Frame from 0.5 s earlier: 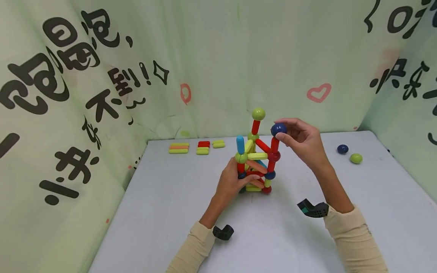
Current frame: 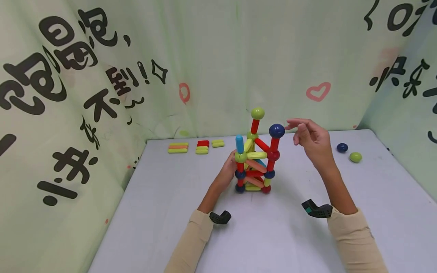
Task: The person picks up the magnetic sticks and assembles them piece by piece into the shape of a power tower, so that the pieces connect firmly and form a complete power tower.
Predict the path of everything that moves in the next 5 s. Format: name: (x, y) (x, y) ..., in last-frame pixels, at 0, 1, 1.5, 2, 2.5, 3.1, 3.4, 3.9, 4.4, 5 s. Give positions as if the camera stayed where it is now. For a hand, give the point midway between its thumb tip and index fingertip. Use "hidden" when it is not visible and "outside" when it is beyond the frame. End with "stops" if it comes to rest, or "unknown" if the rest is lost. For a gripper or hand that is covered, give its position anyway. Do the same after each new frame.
green magnetic ball: (355, 157) (352, 157) (333, 134) (263, 139) (261, 145) stops
long yellow-green magnetic stick: (178, 151) (178, 151) (178, 151) (178, 151) (178, 151) (178, 151) (178, 151) (178, 157) (221, 131) (251, 127)
left hand: (246, 150) (254, 170) (257, 166) (256, 167) (256, 167) (215, 160) (195, 152) (184, 155) (228, 132) (252, 130)
right hand: (297, 124) (353, 155) (332, 131) (267, 141) (264, 147) (295, 137) (279, 150) (270, 169) (268, 180) (263, 181)

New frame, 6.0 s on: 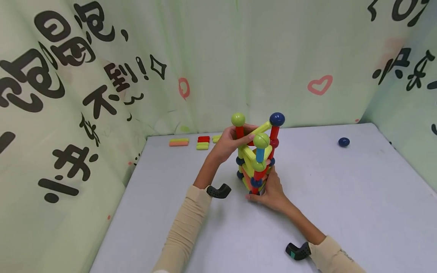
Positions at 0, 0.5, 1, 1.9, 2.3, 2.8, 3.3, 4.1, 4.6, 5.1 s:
dark blue magnetic ball: (277, 119) (276, 117) (270, 115) (242, 124) (240, 124) (239, 124) (239, 124) (242, 131) (260, 151) (274, 141)
green magnetic ball: (262, 140) (270, 140) (283, 139) (278, 126) (269, 113) (268, 112) (268, 112) (263, 113) (243, 126) (241, 125)
long yellow-green magnetic stick: (259, 130) (258, 133) (257, 135) (248, 147) (254, 141) (254, 141) (254, 141) (261, 145) hidden hidden
long pink magnetic stick: (179, 144) (179, 144) (179, 144) (185, 147) (220, 128) (238, 114) (256, 126) (256, 126) (248, 147) (255, 144)
left hand: (259, 132) (243, 133) (190, 147) (192, 148) (226, 127) (244, 124) (253, 130) (197, 148) (189, 144) (191, 145)
right hand: (260, 177) (263, 177) (266, 183) (268, 179) (272, 165) (268, 175) (259, 179) (261, 178) (269, 180) (271, 171)

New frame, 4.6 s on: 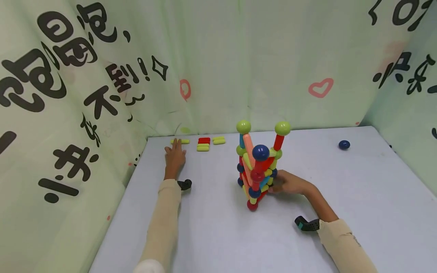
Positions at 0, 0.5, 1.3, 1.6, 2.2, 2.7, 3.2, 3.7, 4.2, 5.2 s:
magnetic stick tower: (258, 167) (257, 163) (256, 163) (256, 162) (256, 162) (256, 162) (256, 162) (266, 163) (274, 163) (276, 162)
dark blue magnetic ball: (261, 153) (275, 143) stops
green magnetic ball: (244, 127) (242, 127) (241, 127) (241, 127) (241, 127) (241, 127) (241, 127) (253, 122) (263, 120) (264, 119)
long pink magnetic stick: (249, 149) (256, 146) (255, 147) (255, 147) (255, 147) (255, 147) (256, 147) (260, 144) (265, 140) hidden
long yellow-green magnetic stick: (180, 141) (185, 142) (252, 125) (255, 128) (259, 131) (258, 132) (258, 130) (271, 132) (281, 134) (282, 133)
short yellow-green magnetic stick: (203, 149) (203, 149) (203, 149) (203, 149) (203, 149) (203, 149) (204, 150) (205, 151) (239, 127) (268, 131)
left hand: (190, 145) (191, 146) (251, 135) (246, 132) (259, 139) (257, 139) (234, 143) (210, 151) (244, 130) (268, 134)
right hand: (269, 182) (271, 173) (268, 180) (262, 182) (269, 179) (279, 129) (275, 141) (284, 146) (284, 163) (278, 182)

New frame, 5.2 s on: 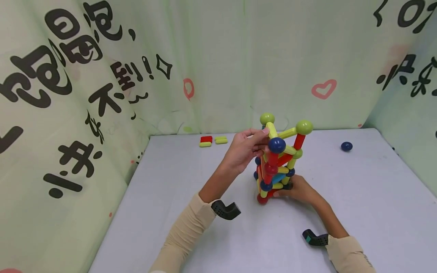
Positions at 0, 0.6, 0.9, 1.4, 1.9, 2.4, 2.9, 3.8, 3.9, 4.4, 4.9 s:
magnetic stick tower: (278, 162) (275, 160) (271, 155) (265, 153) (265, 153) (266, 152) (265, 153) (265, 152) (265, 152) (264, 153) (260, 152)
dark blue magnetic ball: (277, 146) (270, 142) (259, 134) (254, 129) stops
green magnetic ball: (267, 119) (266, 116) (265, 112) (262, 108) stops
long yellow-green magnetic stick: hidden (284, 149) (276, 142) (270, 139) stops
long yellow-green magnetic stick: (285, 133) (282, 133) (277, 130) (273, 127) stops
short yellow-green magnetic stick: (272, 130) (268, 128) (263, 121) (258, 117) stops
short yellow-green magnetic stick: (221, 142) (221, 142) (221, 142) (226, 149) (245, 97) (270, 97) (276, 113) (272, 116) stops
short yellow-green magnetic stick: (221, 139) (221, 139) (221, 139) (221, 139) (221, 139) (221, 139) (221, 139) (221, 139) (221, 139) (225, 143) (231, 112)
left hand: (271, 133) (231, 137) (228, 144) (232, 148) (253, 100) (275, 100) (281, 114) (227, 132) (225, 137) (228, 144) (237, 113)
right hand: (280, 182) (277, 181) (272, 177) (269, 176) stops

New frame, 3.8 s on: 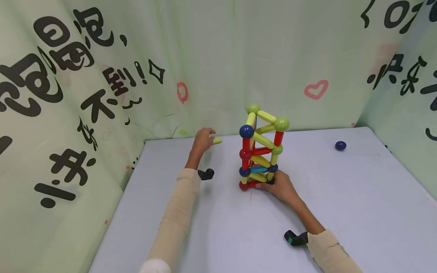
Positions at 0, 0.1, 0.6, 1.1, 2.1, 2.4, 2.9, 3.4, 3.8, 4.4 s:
short yellow-green magnetic stick: (217, 141) (217, 141) (220, 146) (223, 115) (260, 129) stops
short yellow-green magnetic stick: (199, 147) (199, 147) (199, 147) (199, 147) (199, 147) (199, 147) (200, 147) (200, 147) (204, 153) (229, 111)
left hand: (222, 134) (220, 139) (224, 147) (231, 116) (264, 130) (264, 130) (228, 132) (205, 147) (209, 151) (235, 112)

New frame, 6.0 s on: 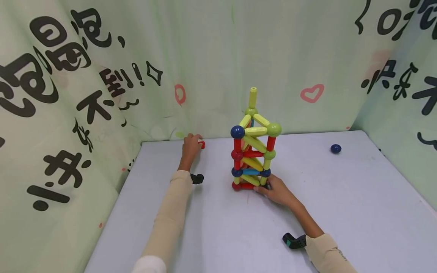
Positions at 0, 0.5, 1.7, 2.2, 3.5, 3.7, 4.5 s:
magnetic stick tower: (253, 155) (252, 154) (253, 155) (253, 155) (241, 154) stops
dark blue magnetic ball: (237, 132) (237, 132) (237, 132) (237, 132) (225, 121) hidden hidden
green magnetic ball: (251, 112) (251, 112) (251, 112) (251, 112) (258, 119) stops
long yellow-green magnetic stick: (255, 143) (255, 143) (255, 143) (255, 143) (232, 143) (233, 143) hidden
short yellow-green magnetic stick: (262, 120) (262, 120) (262, 120) (262, 120) (251, 129) stops
short yellow-green magnetic stick: (255, 131) (255, 131) (255, 131) (255, 131) (233, 130) (235, 131) hidden
short yellow-green magnetic stick: (253, 98) (253, 98) (253, 98) (253, 98) (262, 105) stops
short red magnetic stick: (202, 146) (208, 148) (238, 117) (237, 116) (224, 107) stops
short red magnetic stick: (203, 143) (203, 143) (203, 143) (203, 143) (206, 128) (226, 123) (243, 126)
left hand: (209, 141) (216, 149) (243, 116) (226, 118) (214, 125) (231, 119) (242, 119)
right hand: (261, 182) (261, 182) (259, 182) (260, 183) (249, 180) (248, 179) (309, 148)

